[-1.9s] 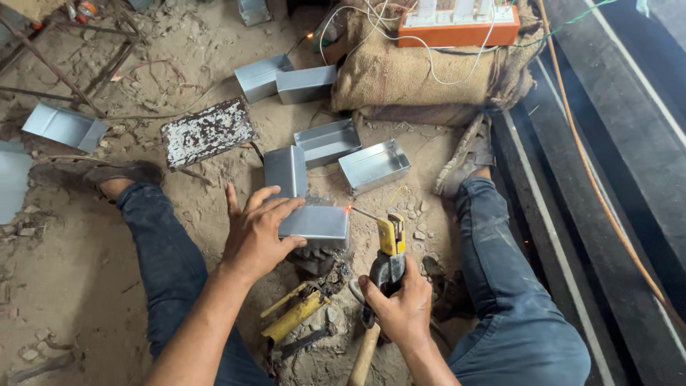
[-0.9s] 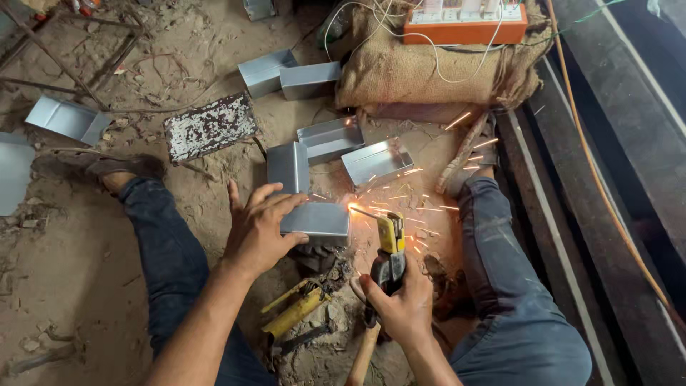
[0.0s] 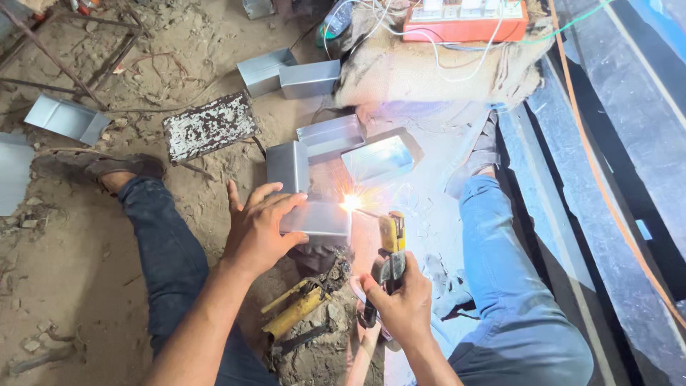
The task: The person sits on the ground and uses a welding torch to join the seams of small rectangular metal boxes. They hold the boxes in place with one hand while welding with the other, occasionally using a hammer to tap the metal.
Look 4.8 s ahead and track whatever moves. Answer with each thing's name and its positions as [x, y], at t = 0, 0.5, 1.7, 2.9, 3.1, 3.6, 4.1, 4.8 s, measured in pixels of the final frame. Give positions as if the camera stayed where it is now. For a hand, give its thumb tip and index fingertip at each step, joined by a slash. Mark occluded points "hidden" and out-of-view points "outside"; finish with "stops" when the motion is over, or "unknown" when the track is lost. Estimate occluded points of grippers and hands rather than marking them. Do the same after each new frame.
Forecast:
yellow and black welding electrode holder: [391, 255] [391, 256] [392, 269] [391, 271] [393, 269] [389, 268] [389, 268] [399, 277]
right hand: [365, 276]/[385, 265] [369, 279]/[385, 267] [365, 290]/[385, 281] [363, 291]/[383, 283] [364, 292]/[385, 283] [362, 290]/[384, 280] [363, 294]/[380, 280] [369, 297]/[390, 288]

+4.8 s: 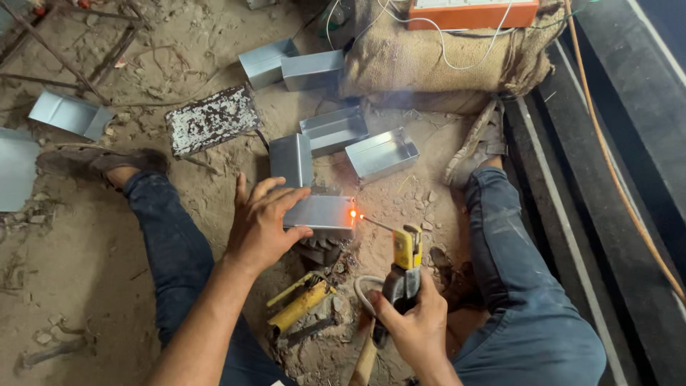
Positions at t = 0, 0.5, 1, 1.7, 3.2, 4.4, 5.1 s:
yellow and black welding electrode holder: [404, 271] [397, 274] [396, 272] [418, 268] [417, 261] [437, 237] [428, 240]
small rectangular sheet-metal box: [318, 214] [320, 215] [325, 213] [353, 215] [232, 305] hidden hidden
left hand: [311, 233]/[307, 189] [310, 233]/[306, 190] [310, 230]/[305, 189] [306, 233]/[305, 192] [298, 274]/[253, 209] [251, 267]/[236, 223] [75, 303]/[26, 292]
right hand: [374, 291]/[395, 282] [372, 298]/[391, 284] [371, 298]/[388, 287] [391, 283]/[409, 274] [389, 280]/[408, 278] [410, 251]/[422, 241] [417, 236]/[419, 241]

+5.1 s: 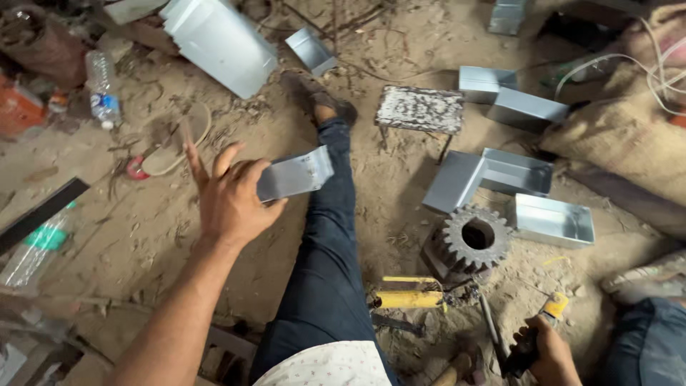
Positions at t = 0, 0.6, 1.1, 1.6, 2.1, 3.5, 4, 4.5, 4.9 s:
yellow and black welding electrode holder: [538, 327] [537, 311] [579, 313] [568, 302] [571, 317] [583, 343] [559, 339] [550, 334] [546, 332]
small rectangular sheet-metal box: [292, 175] [238, 225] [249, 240] stops
small rectangular sheet-metal box: [453, 182] [453, 182] [453, 182] [455, 185] [453, 181] [480, 240] [492, 237] stops
left hand: [280, 196]/[266, 170] [243, 249]/[216, 240] [331, 197]/[320, 186] [451, 188]/[420, 164] [456, 194]/[437, 161] [475, 251]/[466, 206] [483, 243]/[491, 201] [467, 239]/[479, 207] [467, 240]/[478, 207]
right hand: [527, 316]/[526, 322] [523, 309]/[522, 314] [570, 310]/[561, 312] [563, 299]/[552, 303] [566, 311]/[556, 316] [538, 348]/[568, 336] [521, 348]/[562, 334] [514, 343]/[546, 329] [512, 342]/[541, 326]

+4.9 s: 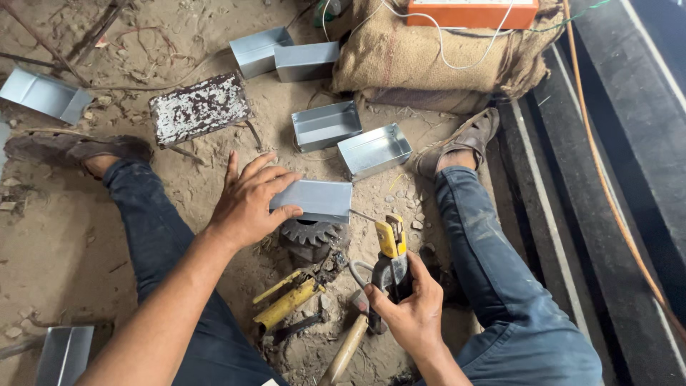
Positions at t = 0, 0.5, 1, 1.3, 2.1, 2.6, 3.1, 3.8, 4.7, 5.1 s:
yellow and black welding electrode holder: [391, 259] [391, 258] [394, 258] [396, 257] [393, 256] [395, 257] [403, 254] [392, 254] [399, 243] [394, 240]
right hand: [369, 286]/[387, 255] [370, 284]/[385, 257] [372, 283]/[387, 255] [373, 282]/[390, 253] [371, 283]/[386, 257] [375, 284]/[389, 260] [378, 279]/[396, 254] [371, 280]/[388, 250] [376, 267]/[392, 241] [371, 265]/[388, 240]

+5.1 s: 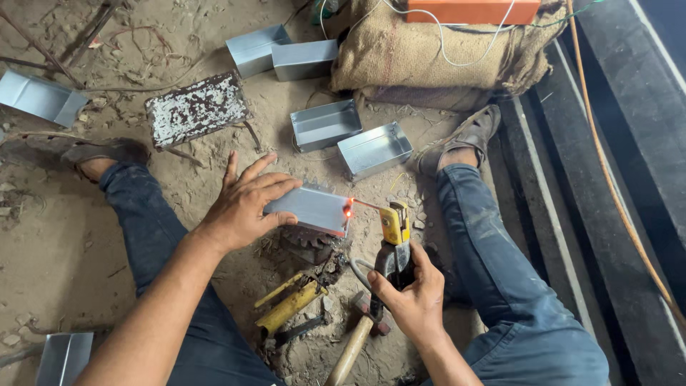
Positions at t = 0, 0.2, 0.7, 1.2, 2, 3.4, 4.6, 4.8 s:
yellow and black welding electrode holder: [394, 248] [394, 248] [399, 247] [404, 245] [406, 248] [415, 254] stops
small rectangular sheet-metal box: [309, 209] [310, 210] [308, 209] [306, 208] [306, 216] [299, 232] [308, 226] [305, 226]
left hand: [296, 220]/[299, 183] [296, 217]/[297, 181] [292, 219]/[295, 179] [295, 222]/[298, 185] [295, 227]/[291, 190] [277, 264]/[275, 233] [283, 241]/[333, 221] [296, 250]/[309, 202]
right hand: [371, 273]/[388, 247] [371, 275]/[389, 248] [375, 279]/[387, 261] [381, 268]/[399, 249] [382, 273]/[402, 249] [389, 276]/[408, 253] [392, 273]/[411, 252] [394, 272]/[413, 252]

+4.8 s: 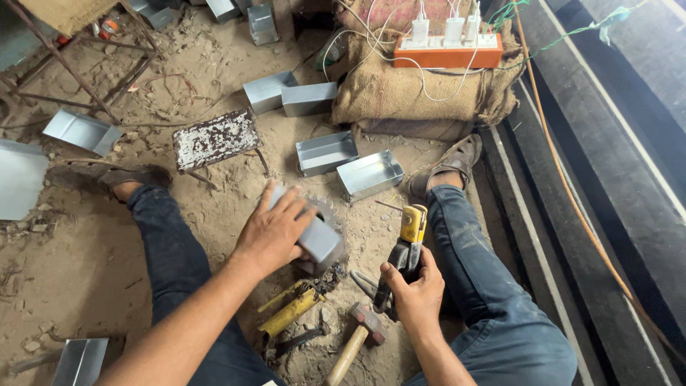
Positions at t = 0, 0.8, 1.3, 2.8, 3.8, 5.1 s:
yellow and black welding electrode holder: [407, 246] [390, 249] [392, 246] [397, 246] [393, 251] [380, 254]
small rectangular sheet-metal box: [308, 228] [307, 220] [308, 219] [300, 194] [303, 196] [306, 197]
left hand: [300, 250]/[311, 207] [308, 236]/[301, 194] [303, 234]/[308, 197] [303, 227]/[300, 227] [294, 195]/[285, 165] [302, 199]/[291, 170]
right hand: [386, 263]/[402, 247] [371, 270]/[387, 249] [371, 268]/[387, 247] [376, 269]/[393, 249] [368, 275]/[388, 248] [354, 277]/[374, 245]

